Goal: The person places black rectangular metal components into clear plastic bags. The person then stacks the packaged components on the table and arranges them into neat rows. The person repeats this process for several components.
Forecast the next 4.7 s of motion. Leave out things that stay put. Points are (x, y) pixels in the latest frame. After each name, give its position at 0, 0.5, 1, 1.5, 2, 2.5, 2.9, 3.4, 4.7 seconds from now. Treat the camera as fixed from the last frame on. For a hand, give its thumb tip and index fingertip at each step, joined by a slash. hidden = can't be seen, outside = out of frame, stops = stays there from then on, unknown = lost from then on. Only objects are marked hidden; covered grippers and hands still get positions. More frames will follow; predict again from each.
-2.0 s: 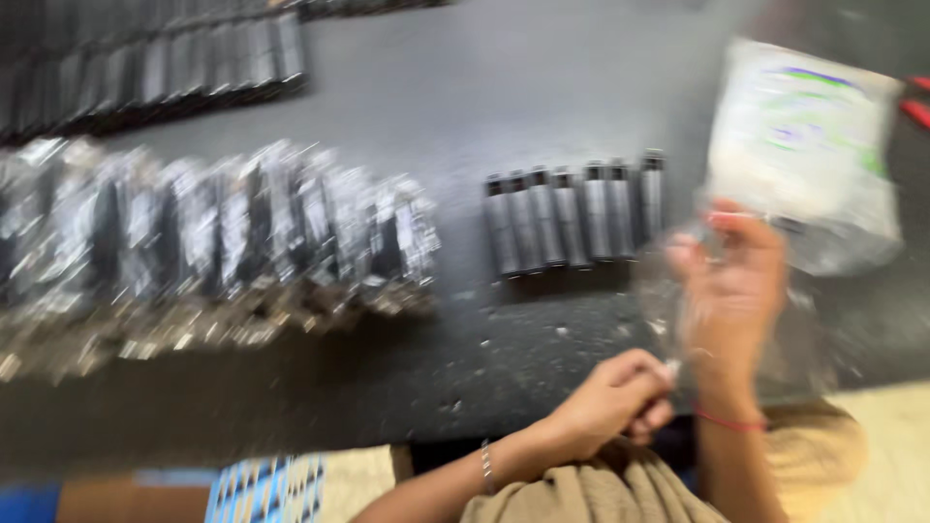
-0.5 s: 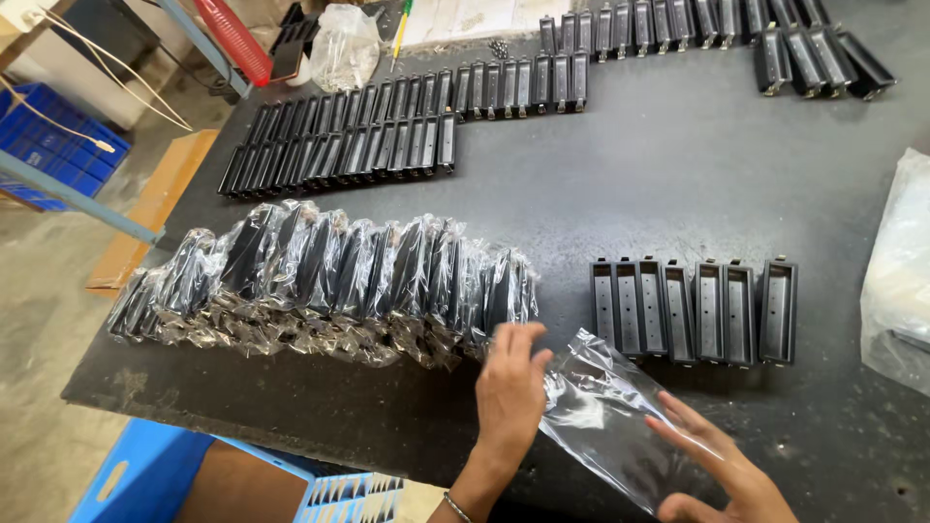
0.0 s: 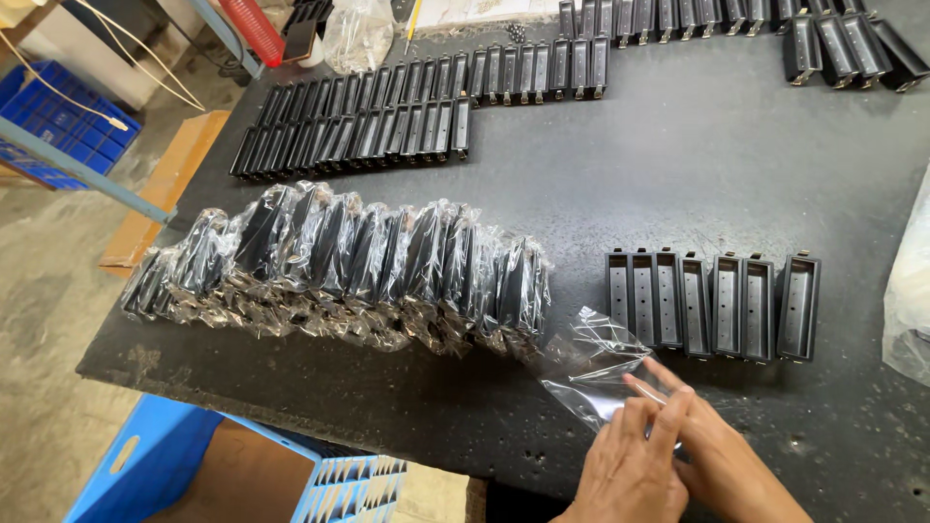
clear plastic bag: (599, 372) (603, 363) (610, 374) (612, 373) (640, 407) (727, 449) (743, 463) (755, 469) (777, 453)
black rectangular component: (798, 308) (798, 308) (798, 308) (831, 475) (717, 462) (747, 476) (751, 463) (764, 470) (768, 429)
left hand: (666, 470)/(680, 386) (625, 416)/(645, 393) (625, 408)/(656, 382) (644, 427)/(681, 378) (715, 494)/(746, 434) outside outside outside (763, 448)/(754, 437)
right hand: (655, 444)/(627, 380) (653, 470)/(638, 409) (774, 389)/(812, 376) outside/(900, 522) outside outside outside/(755, 522) (746, 510)/(768, 501) outside/(832, 485)

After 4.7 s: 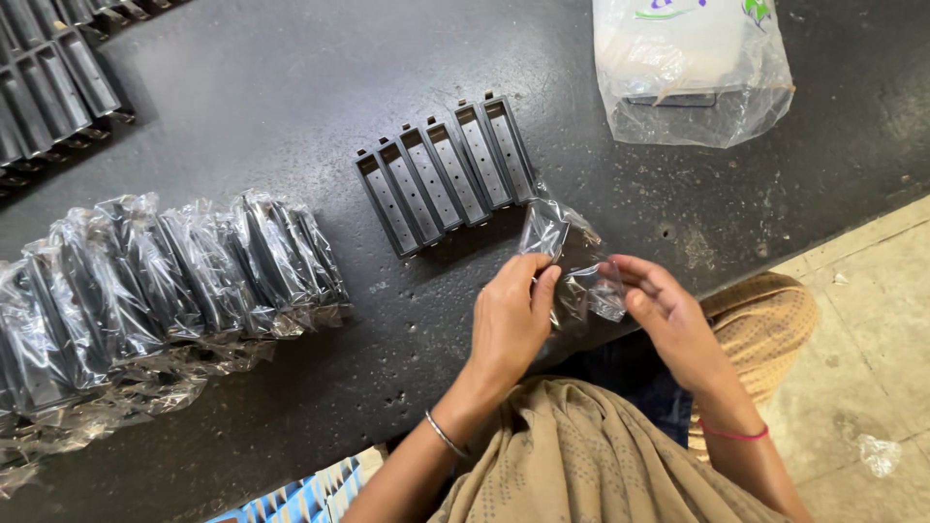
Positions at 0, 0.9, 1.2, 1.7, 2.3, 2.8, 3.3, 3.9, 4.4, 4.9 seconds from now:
clear plastic bag: (567, 264) (567, 276) (565, 269) (564, 286) (565, 290) (534, 295) (522, 303) (516, 306) (519, 301) (526, 306)
black rectangular component: (542, 259) (563, 287) (570, 284) (554, 309) (556, 321) (532, 317) (514, 322) (503, 319) (507, 317) (516, 318)
left hand: (552, 271)/(545, 264) (522, 253)/(517, 249) (517, 291)/(478, 245) (543, 273)/(533, 270) (552, 287)/(522, 260) (535, 282)/(507, 263) (520, 292)/(514, 275) (520, 301)/(510, 286) (515, 307)/(511, 283) (519, 313)/(518, 288)
right hand: (630, 291)/(614, 261) (587, 312)/(582, 287) (594, 303)/(582, 289) (574, 325)/(566, 299) (581, 328)/(567, 301) (577, 317)/(564, 301) (555, 258)/(539, 252) (538, 286)/(521, 261) (531, 278)/(519, 265) (552, 271)/(524, 274)

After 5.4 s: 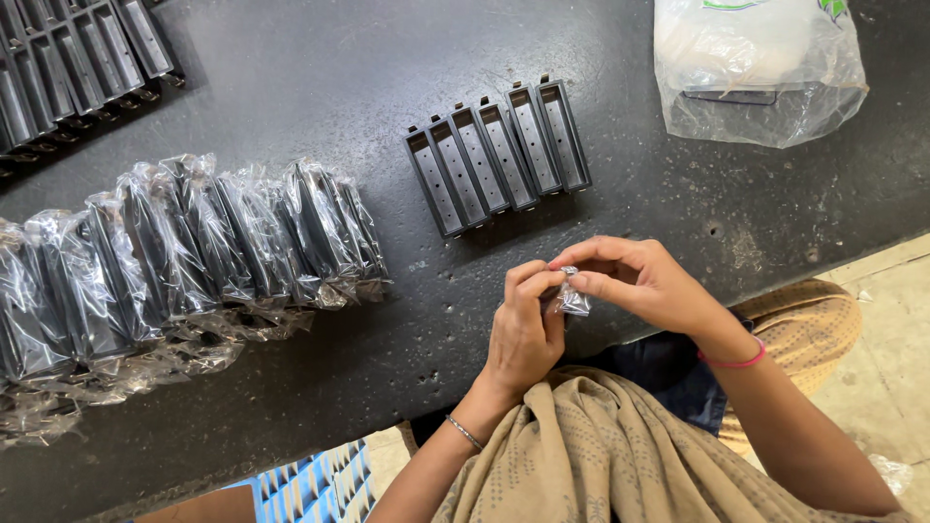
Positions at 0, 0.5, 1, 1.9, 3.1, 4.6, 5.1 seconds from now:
clear plastic bag: (565, 296) (562, 298) (562, 294) (601, 260) (439, 260) (445, 299) (445, 299)
black rectangular component: (555, 308) (554, 308) (557, 302) (602, 264) (440, 266) (449, 299) (449, 299)
long stack of bagged components: (157, 279) (157, 279) (157, 279) (157, 279) (157, 279) (148, 275) (136, 268)
left hand: (560, 297)/(553, 272) (561, 299)/(557, 276) (563, 294)/(557, 274) (590, 280)/(581, 260) (440, 290)/(420, 265) outside outside
right hand: (577, 280)/(558, 266) (578, 276)/(563, 265) (573, 305)/(563, 266) (618, 254)/(612, 240) (434, 226)/(431, 190) (339, 270)/(302, 162) (341, 272)/(319, 166)

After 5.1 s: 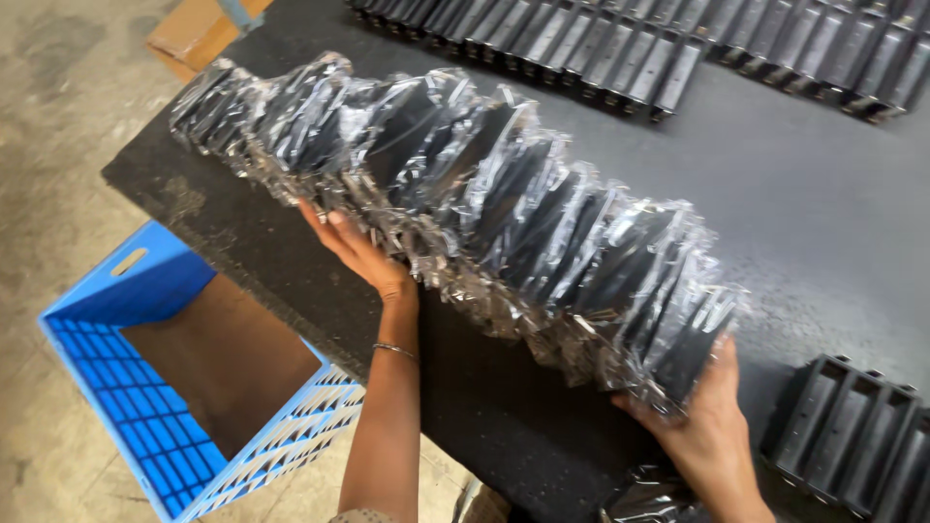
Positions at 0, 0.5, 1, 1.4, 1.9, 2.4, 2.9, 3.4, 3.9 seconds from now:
long stack of bagged components: (487, 218) (494, 226) (501, 226) (497, 227) (498, 218) (494, 209) (498, 197) (487, 202) (479, 190)
left hand: (336, 217)/(304, 201) (340, 217)/(309, 200) (332, 214)/(310, 200) (320, 221)/(308, 206) (338, 208)/(313, 195) (343, 218)/(311, 205) (441, 260)/(397, 244) (462, 290)/(418, 264) (550, 300)/(493, 282)
right hand: (625, 403)/(720, 328) (624, 394)/(725, 314) (622, 395)/(724, 320) (616, 387)/(714, 317) (621, 393)/(713, 325) (622, 394)/(713, 320) (625, 391)/(720, 324) (630, 385)/(732, 314) (627, 373)/(734, 306)

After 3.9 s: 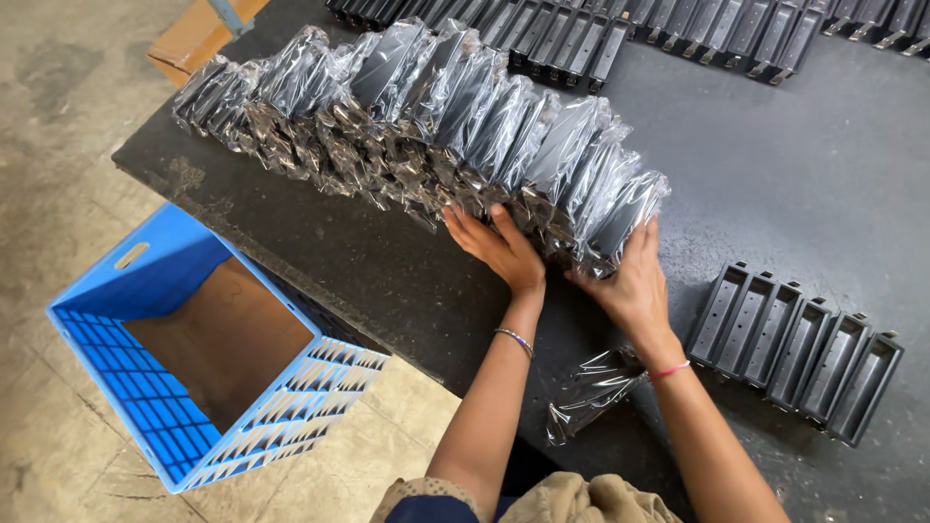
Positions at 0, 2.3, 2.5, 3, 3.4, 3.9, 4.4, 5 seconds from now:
long stack of bagged components: (443, 142) (478, 139) stops
small bunch of bagged components: (211, 96) (225, 93) (228, 90) (224, 93) (211, 109) (223, 179) (362, 230) (402, 237)
left hand: (497, 208)/(452, 204) (249, 73)/(198, 61) (257, 74)/(207, 52) (251, 94)/(196, 49) (237, 113)/(152, 73) (255, 181)/(170, 167) (378, 248)/(317, 207) (406, 227)/(341, 208)

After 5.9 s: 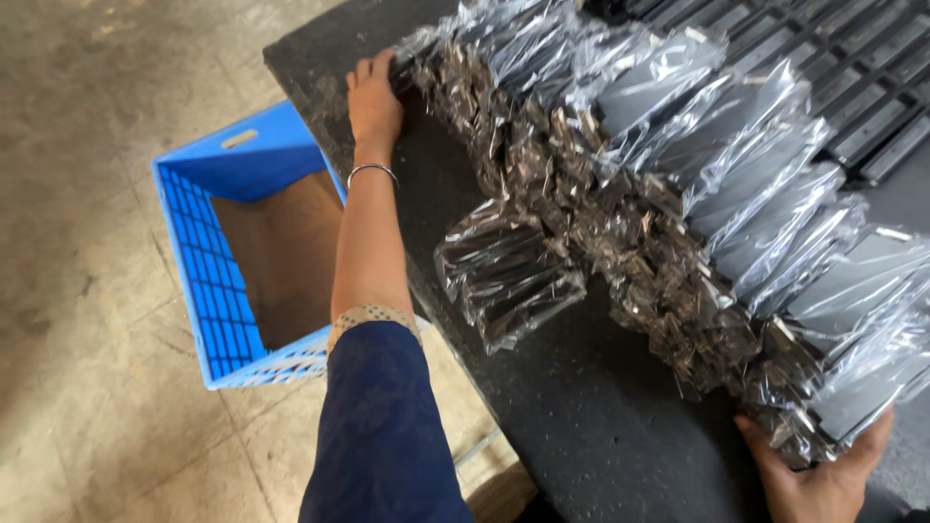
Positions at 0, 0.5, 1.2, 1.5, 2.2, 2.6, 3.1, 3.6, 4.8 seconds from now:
bagged black component: (413, 58) (451, 202) (491, 242) (491, 253) (489, 297) stops
bagged black component: hidden hidden hidden hidden (572, 81) (616, 88) (563, 90) (521, 236) (589, 366)
left hand: (387, 91)/(391, 39) (418, 234)/(422, 197) (482, 248)/(481, 224) (527, 172)/(513, 138) (569, 101)/(549, 82) (621, 114)/(585, 76) (570, 119)/(530, 99) (533, 292)/(497, 242) (595, 401)/(615, 364)
right hand: (741, 427)/(890, 396) (741, 428)/(893, 403) (741, 431)/(886, 399) (739, 434)/(890, 401) (741, 438)/(903, 412) (741, 440)/(906, 410) (742, 439)/(907, 416) (741, 439)/(904, 414) (705, 513)/(759, 479)

